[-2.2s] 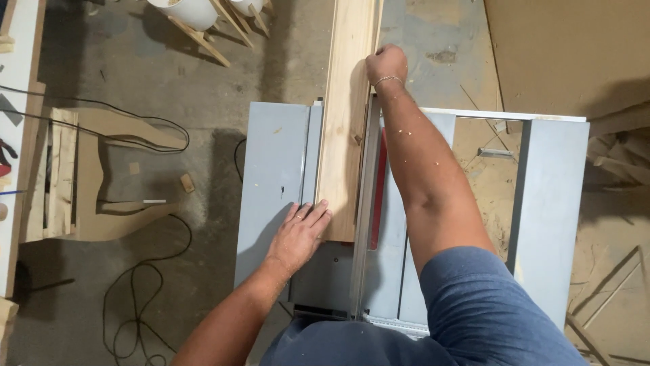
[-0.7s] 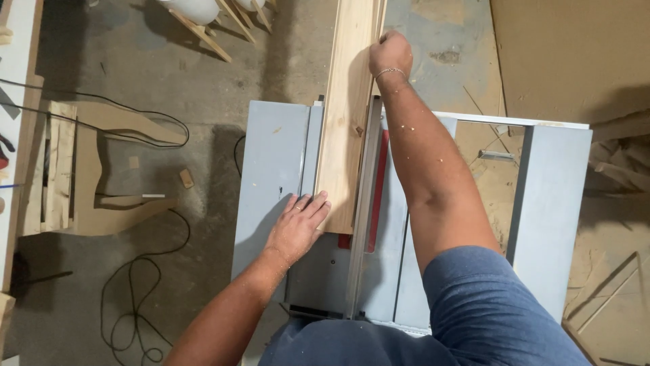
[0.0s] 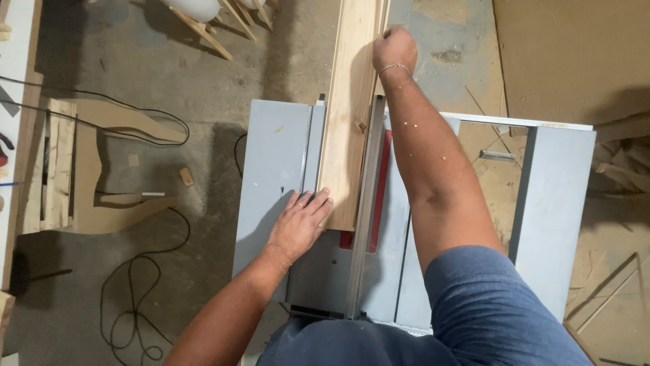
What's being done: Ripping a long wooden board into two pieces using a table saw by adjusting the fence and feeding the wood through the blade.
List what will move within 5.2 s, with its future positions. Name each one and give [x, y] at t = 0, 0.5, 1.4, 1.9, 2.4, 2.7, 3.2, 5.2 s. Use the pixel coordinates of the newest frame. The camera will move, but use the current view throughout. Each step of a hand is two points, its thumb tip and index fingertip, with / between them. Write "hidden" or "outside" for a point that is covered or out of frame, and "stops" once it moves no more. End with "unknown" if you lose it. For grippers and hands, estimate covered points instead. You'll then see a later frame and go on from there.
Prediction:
pine board with a knot near its end: [351, 100] [351, 98] [353, 75] [374, 39] [370, 68] [349, 85] [299, 152] [313, 283]
pair of thin wood strips: [385, 24] [384, 20] [487, 47] [589, 74] [528, 145] [528, 188] [509, 257] [509, 257]
left hand: [318, 226]/[330, 202] [318, 222]/[330, 201] [327, 201]/[335, 175] [341, 182]/[344, 144] [329, 137]/[331, 129] [305, 133]/[292, 127] [261, 276]/[251, 255] outside

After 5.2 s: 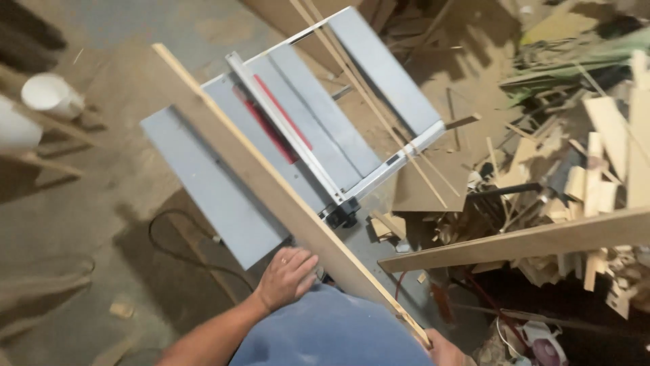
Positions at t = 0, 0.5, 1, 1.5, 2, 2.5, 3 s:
pine board with a knot near its end: [284, 203] [349, 153] [337, 123] [342, 134] stops
pine board with dark streaks: [528, 242] [528, 242] [528, 242] [534, 244] [493, 331] outside outside
left hand: [316, 274]/[316, 259] [307, 269]/[302, 267] [309, 283]/[302, 281] unknown
right hand: [416, 344]/[422, 347] [440, 256]/[435, 270] [414, 201]/[413, 210] outside outside outside outside

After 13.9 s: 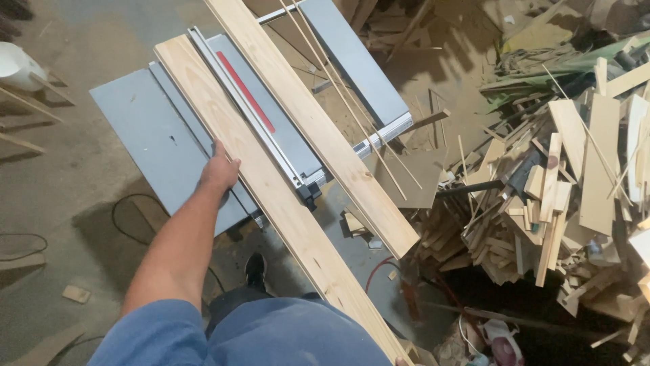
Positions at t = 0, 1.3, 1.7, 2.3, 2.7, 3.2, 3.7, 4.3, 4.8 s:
pine board with dark streaks: [276, 201] [274, 193] [274, 191] [273, 187] [271, 183] [268, 180] [265, 176] [262, 171] [262, 171]
left hand: [237, 160]/[215, 141] [234, 153]/[211, 132] [235, 152]/[212, 131] [234, 150]/[211, 128] [233, 148]/[209, 126] [232, 145]/[208, 124] [229, 142]/[205, 121] [226, 138]/[202, 117] [237, 148]/[212, 130]

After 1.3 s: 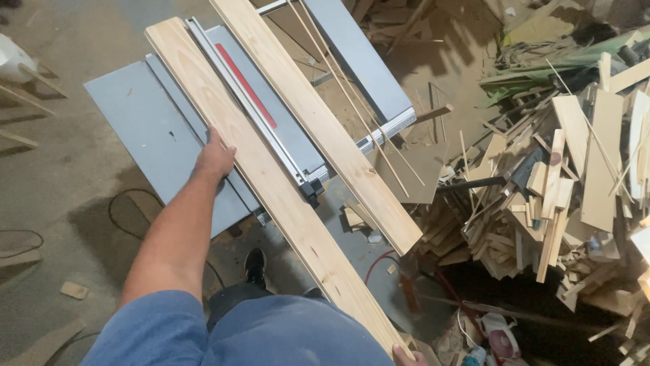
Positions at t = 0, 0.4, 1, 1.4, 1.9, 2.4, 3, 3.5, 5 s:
pine board with dark streaks: [272, 188] [272, 186] [271, 182] [269, 178] [266, 175] [263, 171] [260, 166] stops
left hand: [231, 147]/[207, 125] [232, 146]/[208, 124] [231, 144]/[207, 122] [230, 142]/[205, 119] [229, 139]/[204, 117] [226, 136]/[201, 114] [223, 132]/[198, 111] [234, 142]/[208, 124] [261, 179]/[231, 154]

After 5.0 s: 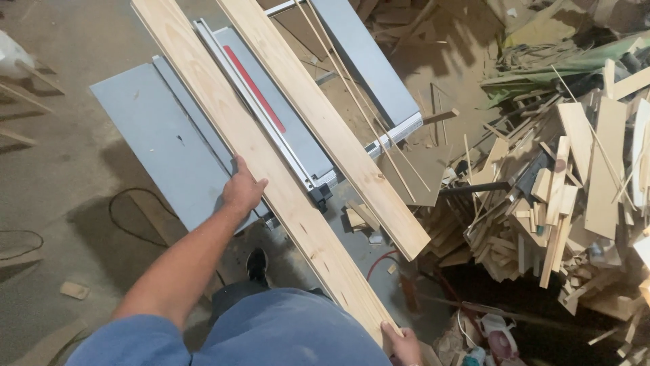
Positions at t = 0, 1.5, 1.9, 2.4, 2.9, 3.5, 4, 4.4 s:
pine board with dark streaks: [262, 163] [260, 158] [258, 156] [257, 152] [255, 149] [254, 146] [252, 144] [250, 142]
left hand: [265, 180]/[234, 154] [268, 181]/[236, 157] [265, 176]/[233, 153] [264, 175]/[232, 150] [262, 170]/[230, 147] [259, 168]/[227, 144] [258, 165]/[225, 141] [256, 163]/[223, 139]
right hand: [386, 319]/[393, 335] [387, 320]/[395, 339] [384, 318]/[393, 335] [382, 315]/[390, 332] [381, 311]/[390, 328] [378, 310]/[387, 326] [377, 307]/[384, 325] [375, 307]/[383, 322]

